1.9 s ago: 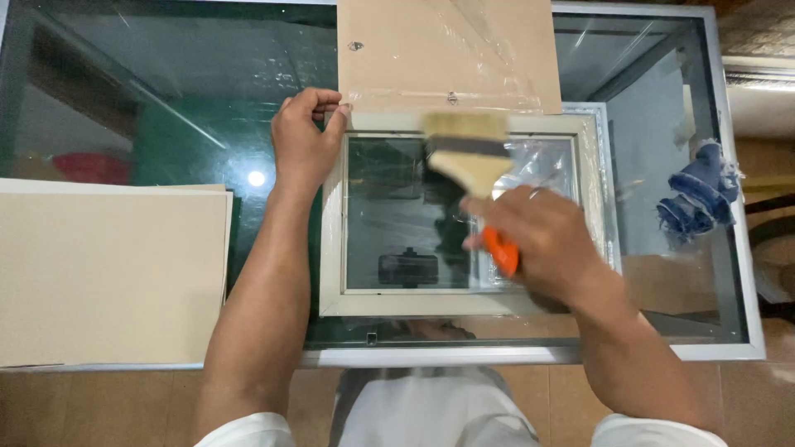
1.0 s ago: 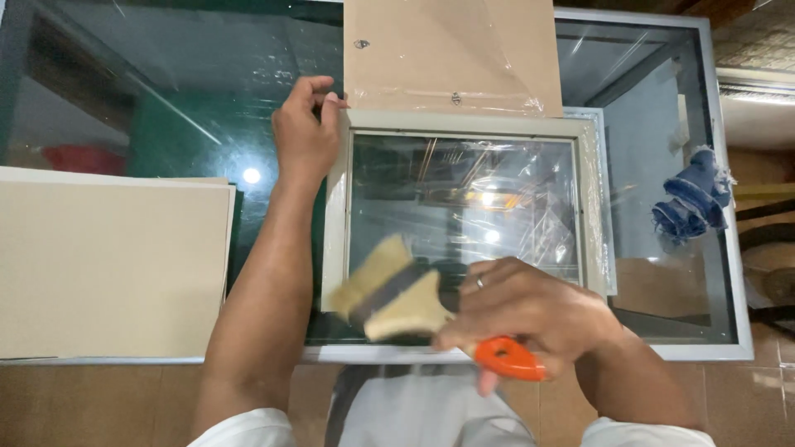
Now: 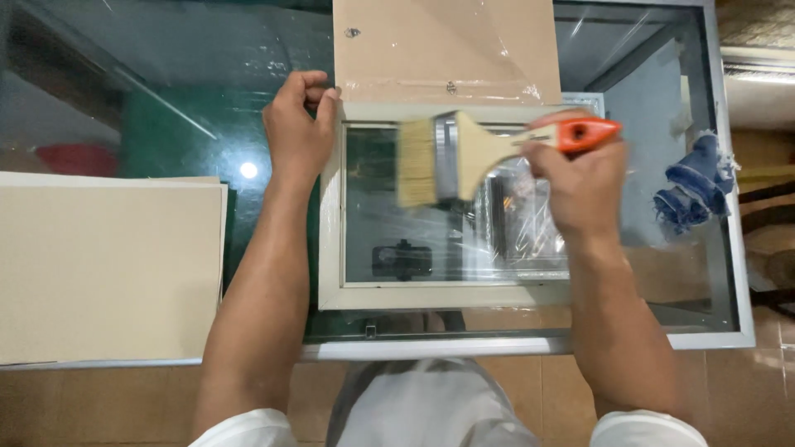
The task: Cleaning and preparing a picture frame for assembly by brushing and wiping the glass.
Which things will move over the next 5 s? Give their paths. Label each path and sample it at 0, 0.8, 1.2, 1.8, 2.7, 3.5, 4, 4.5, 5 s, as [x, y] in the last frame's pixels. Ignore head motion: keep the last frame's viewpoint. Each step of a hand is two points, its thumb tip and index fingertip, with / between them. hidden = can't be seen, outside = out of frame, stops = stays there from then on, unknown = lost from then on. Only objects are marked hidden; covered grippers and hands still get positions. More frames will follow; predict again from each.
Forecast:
wide paintbrush with orange-tipped wooden handle: [487, 151] [492, 180] [559, 152] [699, 198] [680, 125] [629, 97] [649, 145] [456, 144] [640, 109]
left hand: [330, 93]/[324, 82] [335, 101]/[330, 84] [335, 94]/[327, 80] [332, 95]/[325, 80] [334, 96]/[327, 83] [334, 94]/[328, 84] [333, 95]/[328, 84] [320, 90]/[325, 80] [348, 104]/[329, 79]
right hand: [528, 141]/[534, 131] [525, 177]/[536, 161] [627, 164]/[635, 155] [784, 171]/[774, 184] [769, 136]/[753, 131] [688, 123]/[697, 116] [718, 134]/[716, 134] [492, 153]/[490, 138] [658, 136]/[667, 122]

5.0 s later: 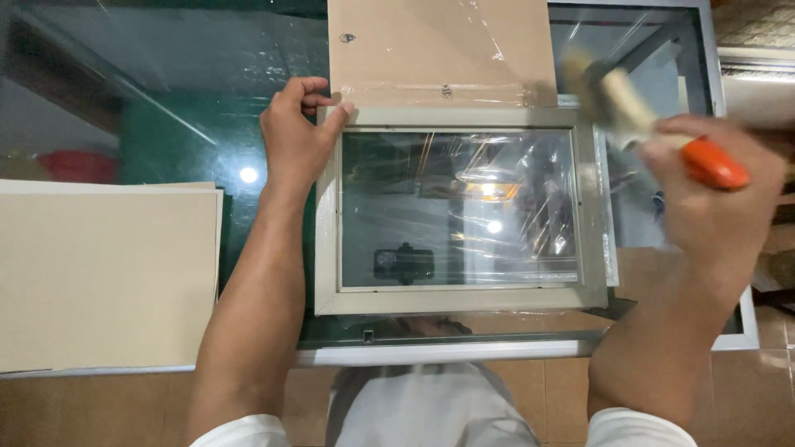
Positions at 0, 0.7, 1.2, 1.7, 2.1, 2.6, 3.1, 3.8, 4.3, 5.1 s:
wide paintbrush with orange-tipped wooden handle: [636, 114] [531, 167] [495, 154] [486, 204] [490, 335] [383, 191] [465, 257] [660, 125] [572, 177] [599, 133]
left hand: [345, 111]/[325, 87] [354, 115]/[332, 92] [352, 113]/[330, 92] [353, 114]/[331, 92] [352, 113]/[330, 92] [287, 87]/[297, 67] [334, 103]/[324, 85] [337, 108]/[328, 88] stops
right hand: [654, 141]/[663, 127] [527, 221]/[533, 197] [498, 217]/[500, 193] [532, 269]/[533, 236] [533, 418]/[516, 374] [406, 259]/[389, 226] [551, 312]/[530, 292] [736, 148]/[738, 137] [618, 172]/[609, 170] [653, 126]/[646, 118]

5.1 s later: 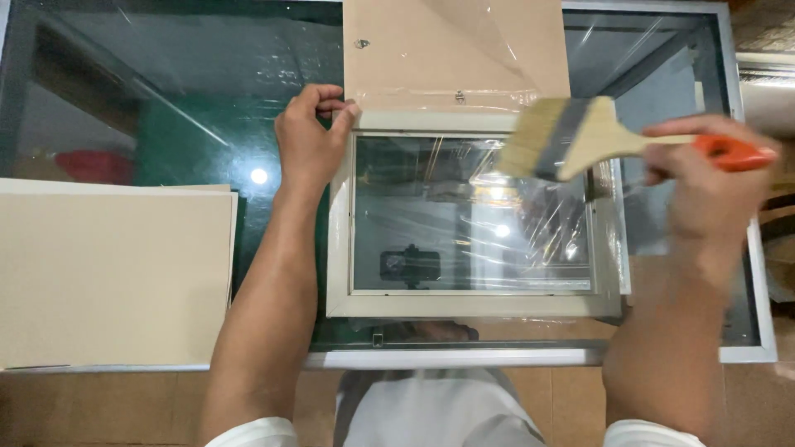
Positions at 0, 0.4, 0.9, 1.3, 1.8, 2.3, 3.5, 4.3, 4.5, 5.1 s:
wide paintbrush with orange-tipped wooden handle: [611, 142] [633, 145] [606, 138] [565, 328] [498, 311] [455, 207] [448, 266] [427, 244] [480, 202] [460, 165]
right hand: [667, 135]/[660, 127] [650, 184]/[647, 172] [620, 202]/[633, 175] [646, 361]/[605, 341] [517, 369]/[507, 350] [462, 263]/[456, 244] [498, 291]/[480, 264] [471, 278]/[462, 241] [516, 219]/[511, 196] [484, 213]/[499, 173]

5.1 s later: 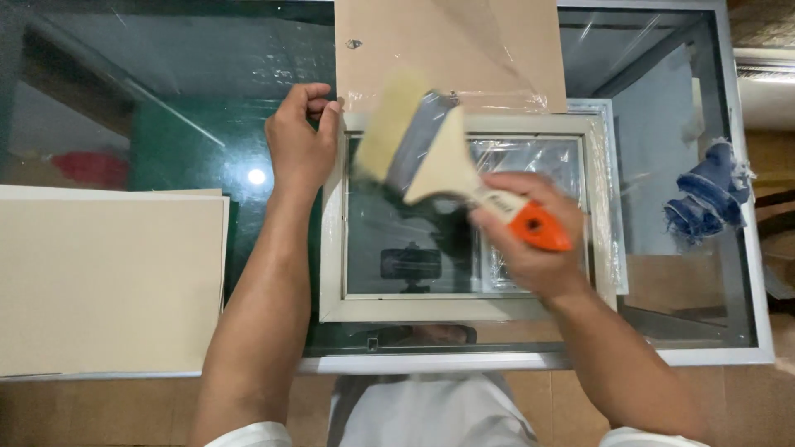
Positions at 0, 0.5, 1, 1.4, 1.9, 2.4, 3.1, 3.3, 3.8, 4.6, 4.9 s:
wide paintbrush with orange-tipped wooden handle: [450, 169] [694, 137] [590, 343] [573, 266] [447, 250] [572, 173] [700, 125] [493, 183] [701, 154] [472, 241] [377, 150]
left hand: [333, 108]/[326, 93] [331, 107]/[325, 91] [333, 108]/[326, 90] [332, 108]/[325, 91] [333, 107]/[325, 93] [331, 107]/[325, 93] [332, 105]/[326, 92] [331, 105]/[325, 92] [332, 105]/[326, 92] [460, 258]/[470, 237] [369, 169]/[367, 150]
right hand: [474, 217]/[488, 177] [748, 147]/[750, 125] [641, 365]/[636, 375] [589, 284]/[594, 301] [479, 246]/[475, 235] [644, 182]/[655, 172] [739, 148]/[741, 150] [527, 214]/[544, 181] [773, 154]/[750, 149] [500, 233]/[497, 172] [534, 169]/[535, 138]

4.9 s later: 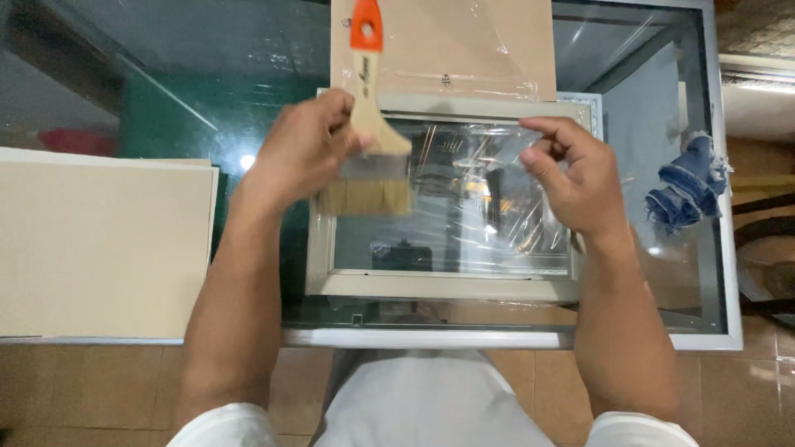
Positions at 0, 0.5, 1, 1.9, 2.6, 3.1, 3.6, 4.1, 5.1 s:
wide paintbrush with orange-tipped wooden handle: [369, 127] [419, 181] [462, 154] [506, 105] [515, 176] [562, 215] [544, 89] [463, 115] [378, 147]
left hand: [360, 145]/[359, 127] [411, 202]/[423, 174] [452, 173]/[471, 134] [496, 114]/[500, 84] [505, 192]/[518, 163] [544, 232]/[560, 207] [541, 83]/[531, 84] [470, 128]/[466, 90] [385, 156]/[392, 134]
right hand: [521, 151]/[524, 121] [564, 131]/[564, 98] [570, 112]/[555, 102] [564, 118]/[557, 103] [580, 149]/[554, 114] [582, 128]/[568, 104] [571, 127]/[568, 95] [578, 113]/[581, 111] [582, 110]/[581, 108]

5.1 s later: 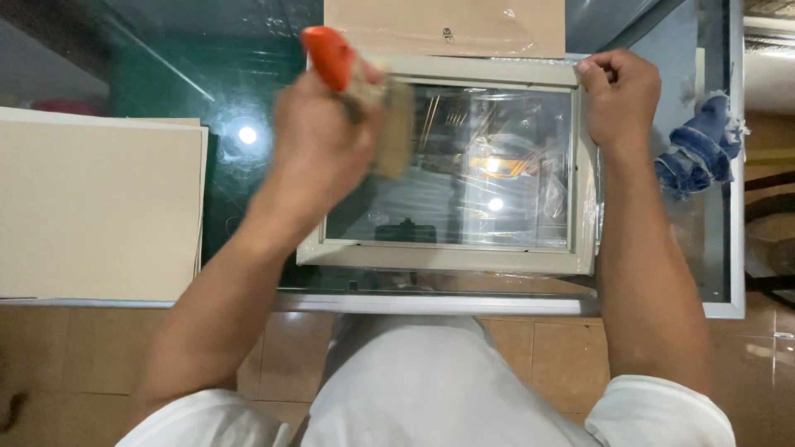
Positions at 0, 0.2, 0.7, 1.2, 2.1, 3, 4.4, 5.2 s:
wide paintbrush with orange-tipped wooden handle: [365, 99] [307, 80] [469, 161] [459, 173] [356, 113] hidden hidden [584, 170]
left hand: [373, 109]/[379, 84] [328, 97]/[313, 59] [476, 186]/[484, 159] [475, 191]/[471, 159] [356, 128]/[368, 110] unknown
right hand: [587, 67]/[585, 65] [583, 68]/[582, 68] [585, 69]/[584, 69] [583, 67]/[582, 68] [585, 64]/[582, 70] [585, 69]/[584, 70] [581, 69]/[581, 73] [580, 75]/[582, 81]

